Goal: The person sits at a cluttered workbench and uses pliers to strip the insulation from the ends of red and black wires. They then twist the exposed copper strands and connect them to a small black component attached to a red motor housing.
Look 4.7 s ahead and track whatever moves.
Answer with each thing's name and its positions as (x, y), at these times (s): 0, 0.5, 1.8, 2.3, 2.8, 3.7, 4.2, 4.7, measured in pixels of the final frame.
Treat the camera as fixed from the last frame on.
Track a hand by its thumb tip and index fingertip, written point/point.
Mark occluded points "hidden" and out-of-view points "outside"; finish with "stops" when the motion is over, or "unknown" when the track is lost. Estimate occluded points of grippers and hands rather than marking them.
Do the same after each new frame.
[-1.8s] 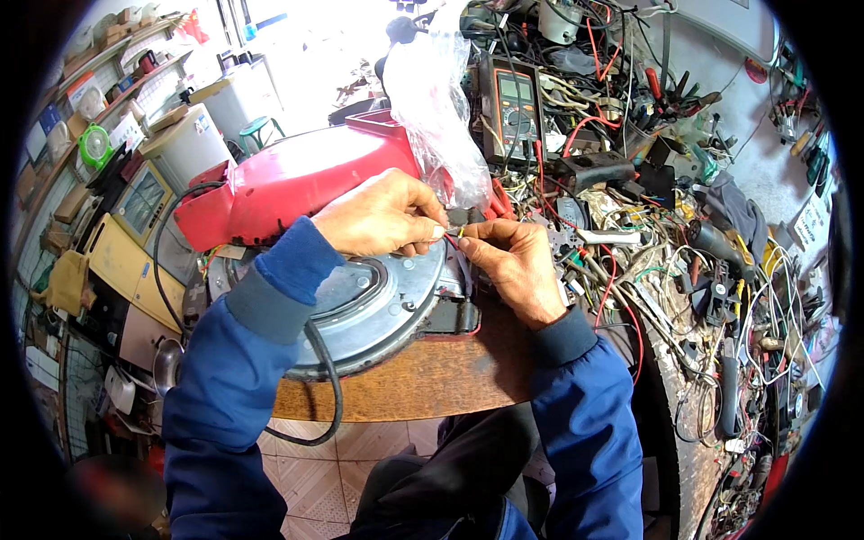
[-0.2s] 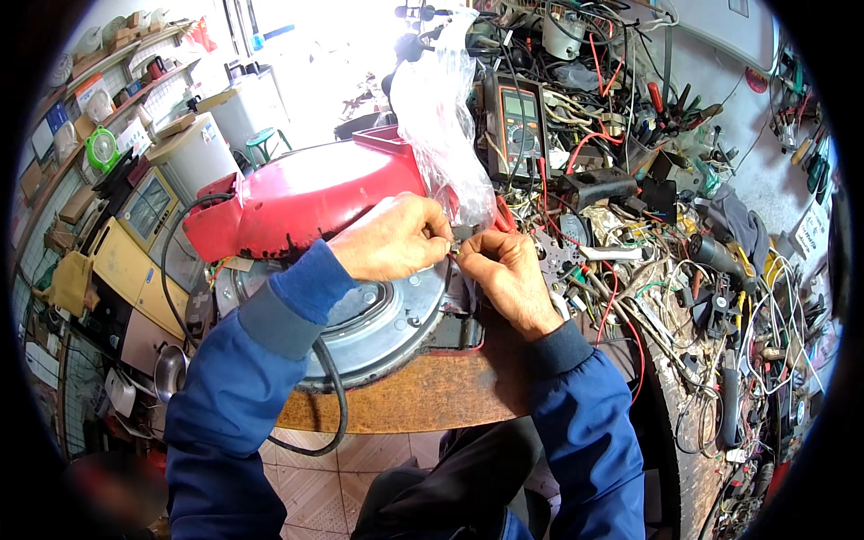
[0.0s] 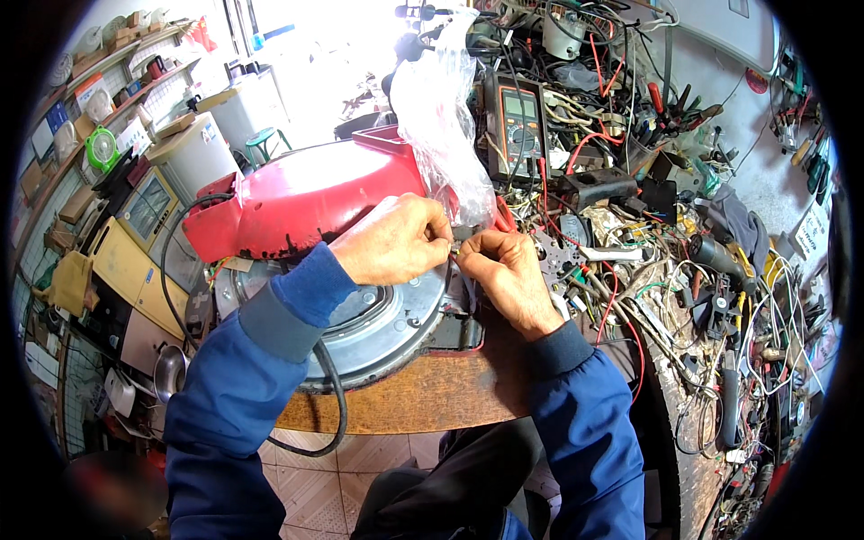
thin red appliance wire: (454, 254) (449, 242) (489, 258) (486, 268) (490, 263) (463, 255) (458, 255) (456, 254)
left hand: (442, 248)/(437, 245) (443, 238)/(462, 226) (467, 264)/(471, 256) (479, 271)/(473, 262) (470, 265)/(471, 261) (448, 242)/(452, 222) (442, 251)/(441, 244) (444, 244)/(443, 239)
right hand: (465, 259)/(461, 266) (460, 262)/(462, 269) (497, 273)/(498, 264) (556, 239)/(554, 240) (495, 268)/(494, 272) (466, 264)/(465, 261) (463, 257)/(457, 258) (464, 257)/(458, 261)

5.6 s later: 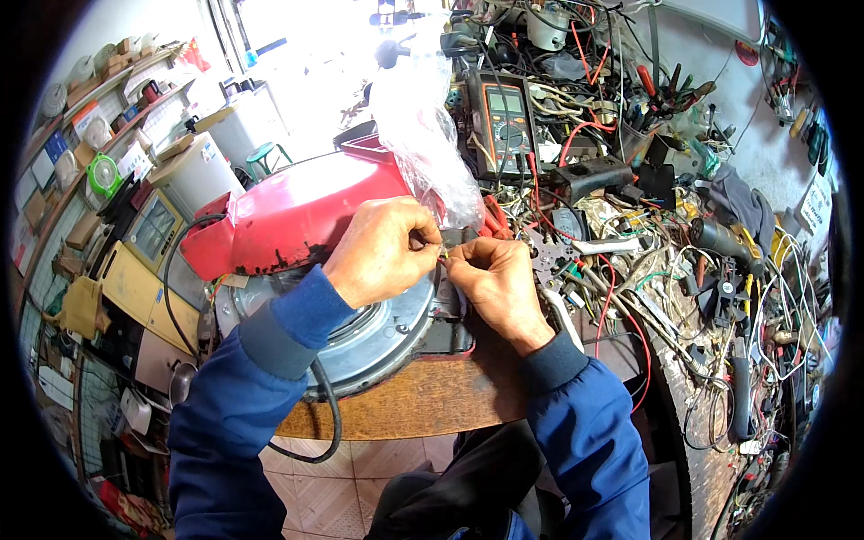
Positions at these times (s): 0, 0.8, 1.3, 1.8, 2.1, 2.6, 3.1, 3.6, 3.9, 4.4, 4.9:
left hand: (430, 247)/(429, 240) (429, 247)/(433, 239) (430, 246)/(432, 239) (429, 246)/(431, 241) (430, 247)/(431, 241) (432, 248)/(432, 241) (431, 245)/(433, 238) (432, 249)/(432, 242) (432, 251)/(432, 243) (427, 235)/(428, 226) (447, 261)/(437, 247)

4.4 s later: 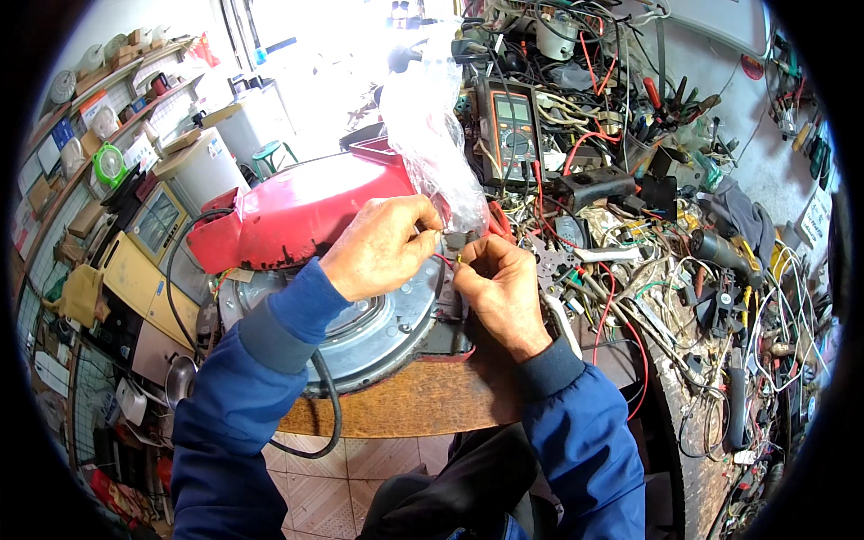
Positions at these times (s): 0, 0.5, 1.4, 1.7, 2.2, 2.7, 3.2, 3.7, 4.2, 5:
metal wire-stripping pliers: (552, 265) (552, 265) (552, 265) (552, 265) (552, 265) (552, 265) (552, 265) (552, 265) (578, 240) (464, 262)
left hand: (432, 238)/(433, 229) (450, 263)/(441, 250) (432, 265)/(439, 252) (432, 254)/(432, 250) (433, 266)/(436, 255) (437, 270)/(440, 255) (433, 267)/(439, 254) (436, 259)/(438, 248) (438, 252)/(442, 241) (435, 242)/(441, 226)
right hand: (456, 267)/(460, 271) (453, 268)/(457, 264) (460, 262)/(455, 262) (457, 263)/(453, 266) (453, 273)/(460, 240) (459, 272)/(459, 250) (459, 266)/(462, 255) (547, 299)/(587, 226) (593, 267)/(627, 218) (470, 299)/(521, 238)

